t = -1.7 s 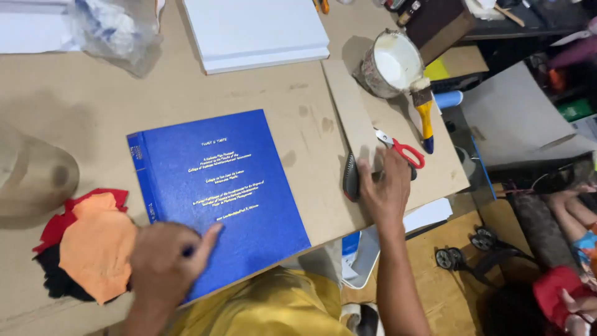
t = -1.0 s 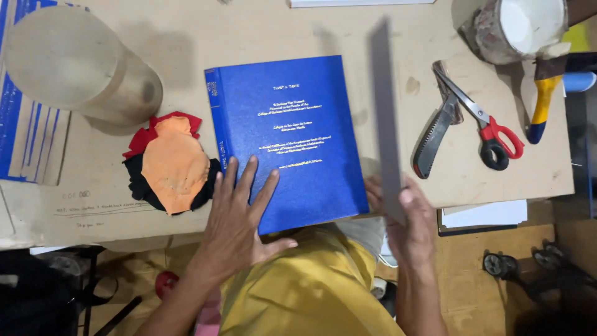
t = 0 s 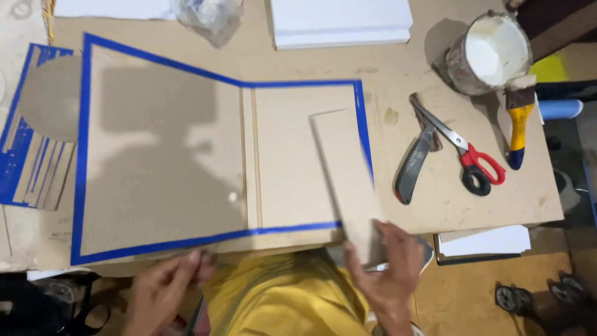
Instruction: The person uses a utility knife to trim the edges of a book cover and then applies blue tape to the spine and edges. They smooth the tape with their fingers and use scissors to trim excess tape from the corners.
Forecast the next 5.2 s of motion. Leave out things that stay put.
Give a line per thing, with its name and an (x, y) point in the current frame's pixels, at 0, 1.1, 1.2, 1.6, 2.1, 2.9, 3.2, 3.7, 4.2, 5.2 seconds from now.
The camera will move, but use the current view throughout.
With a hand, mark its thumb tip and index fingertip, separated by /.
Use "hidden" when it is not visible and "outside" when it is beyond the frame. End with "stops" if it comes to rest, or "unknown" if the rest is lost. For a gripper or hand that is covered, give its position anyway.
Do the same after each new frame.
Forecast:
blue hardbound book cover: (238, 159) (238, 159) (238, 159) (238, 159) (238, 159) (238, 159) (238, 159) (236, 156) (231, 202) (229, 230)
beige cardboard strip: (349, 185) (353, 172) (353, 170) (352, 170) (351, 169) (349, 169) (350, 170) (350, 168) (341, 175) (313, 171)
black utility knife: (413, 165) (429, 172) (428, 170) (388, 155) (378, 146) (388, 234) (388, 247) (380, 232) (411, 221) (412, 158)
left hand: (198, 254)/(211, 257) (358, 199)/(349, 143) (362, 206)/(349, 142) (367, 205)/(350, 139) (361, 203)/(348, 140) (359, 204)/(349, 137) (360, 205)/(348, 137) (358, 117)/(335, 86) (332, 121)/(312, 100) (282, 130)/(276, 108)
right hand: (350, 243)/(378, 223) (419, 188)/(432, 163) (412, 189)/(425, 164) (386, 172)/(396, 149) (381, 160)/(385, 136) (387, 256)/(394, 225) (387, 275)/(395, 242) (359, 244)/(371, 239) (399, 235)/(409, 217) (375, 226)/(379, 214)

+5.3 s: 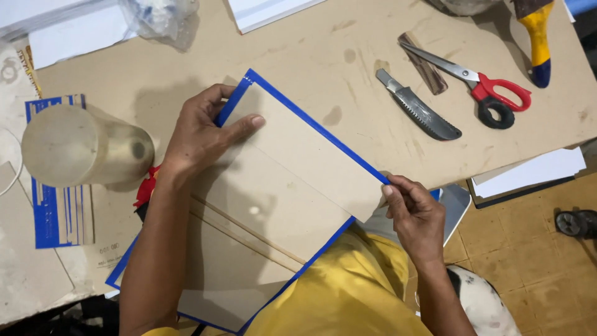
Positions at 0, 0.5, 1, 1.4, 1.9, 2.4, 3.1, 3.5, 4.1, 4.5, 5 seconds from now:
blue hardbound book cover: (243, 231) (241, 231) (220, 243) (229, 238) (235, 232) (247, 225) (251, 226) (243, 232) (251, 227) (258, 223) (261, 223)
beige cardboard strip: (310, 153) (310, 151) (312, 164) (322, 169) (326, 167) (323, 164) (322, 165) (329, 170) (326, 167) stops
left hand: (262, 118)/(252, 98) (259, 120)/(248, 97) (252, 122)/(256, 109) (273, 122)/(278, 112) (279, 123)/(284, 112) (285, 120)/(288, 105) (285, 119)/(287, 103) (286, 122)/(289, 109) (287, 120)/(290, 104) (295, 120)/(294, 100) (296, 120)/(293, 104)
right hand: (390, 189)/(391, 177) (386, 191)/(391, 179) (388, 204)/(391, 194) (392, 215)/(395, 204) (393, 217)/(398, 205) (392, 216)/(395, 204) (391, 215)/(393, 205) (392, 218)/(396, 208) (392, 217)/(394, 207) (392, 219)/(399, 205) (392, 218)/(399, 204)

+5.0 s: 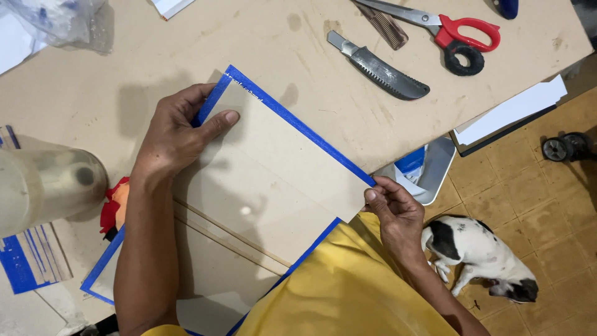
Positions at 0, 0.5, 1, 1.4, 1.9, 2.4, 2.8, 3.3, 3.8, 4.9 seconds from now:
blue hardbound book cover: (229, 231) (226, 236) (222, 238) (227, 241) (225, 236) (222, 239) (215, 236) stops
beige cardboard strip: (291, 152) (296, 154) (298, 156) (302, 158) (310, 160) (309, 156) (308, 153) (310, 153) (305, 152) (308, 157)
black utility knife: (379, 70) (379, 70) (379, 70) (379, 70) (379, 70) (379, 70) (348, 97) (315, 124) (329, 141) (405, 185)
left hand: (241, 114)/(235, 96) (231, 113)/(228, 95) (230, 118)/(231, 104) (237, 118)/(230, 102) (241, 140)/(253, 129) (331, 190)/(258, 119) (334, 190)/(260, 118) (337, 190)/(262, 117) (337, 192)/(265, 115) (273, 142)/(249, 119)
right hand: (370, 193)/(375, 177) (368, 192)/(371, 181) (369, 194)/(372, 180) (370, 193)/(374, 182) (373, 194)/(376, 183) (391, 127)/(401, 118) (354, 127)/(350, 92) (318, 145)/(309, 114) (335, 163)/(321, 132) (371, 202)/(388, 200)

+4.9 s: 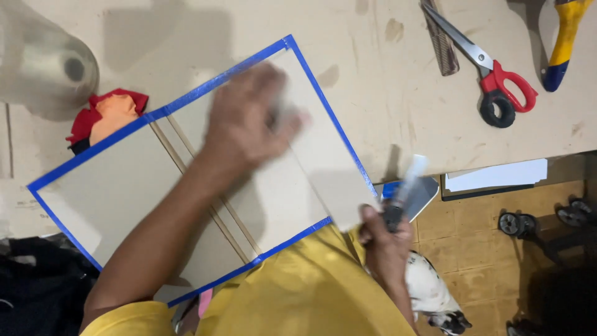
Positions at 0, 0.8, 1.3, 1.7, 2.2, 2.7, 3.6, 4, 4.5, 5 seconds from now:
blue hardbound book cover: (203, 185) (203, 113) outside (286, 144) (281, 143) (279, 143) (284, 129) (274, 128) (269, 130) (265, 102)
beige cardboard strip: (317, 145) (422, 37) stops
black utility knife: (398, 205) hidden hidden (374, 174) (355, 116) (359, 92) (294, 146) (263, 138) (259, 140) (338, 181)
left hand: (303, 112)/(285, 79) (274, 44)/(243, 75) (198, 86)/(169, 62) (188, 142)/(192, 125) (188, 144)/(184, 107) (192, 145)/(185, 108) (193, 137)/(194, 102) (193, 140)/(195, 102) (192, 141)/(192, 101) (241, 182)/(228, 155)
right hand: (365, 209)/(381, 213) outside/(578, 327) outside (366, 185)/(363, 165) (347, 137)/(359, 96) (354, 118)/(362, 75) (294, 172)/(296, 134) (259, 162)/(252, 124) (257, 166)/(240, 125) (328, 181)/(336, 147)

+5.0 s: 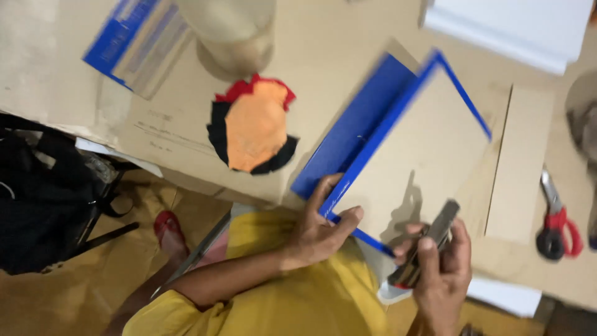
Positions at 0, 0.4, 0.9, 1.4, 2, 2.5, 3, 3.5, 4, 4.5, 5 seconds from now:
blue hardbound book cover: (396, 154) (404, 154) (407, 151) (405, 150) (404, 149) (404, 149) (404, 149) (399, 149) (387, 147) (389, 148) (384, 154)
black utility knife: (424, 245) (396, 246) (373, 227) (371, 224) (373, 223) (374, 223) (374, 222) (377, 216) (381, 208) (367, 193) (370, 189)
left hand: (356, 208)/(349, 179) (341, 215)/(353, 186) (338, 215)/(348, 187) (337, 215)/(348, 188) (338, 215)/(349, 188) (339, 215)/(349, 188) (339, 215)/(350, 188) (338, 214)/(348, 187) (335, 211)/(347, 187) stops
right hand: (426, 242)/(443, 219) (377, 250)/(377, 230) (363, 223)/(354, 209) (359, 224)/(351, 204) (360, 220)/(353, 203) (358, 217)/(352, 202) (359, 216)/(353, 200) (364, 223)/(350, 196) (367, 209)/(367, 180) (352, 185)/(352, 181) (352, 176)/(345, 182)

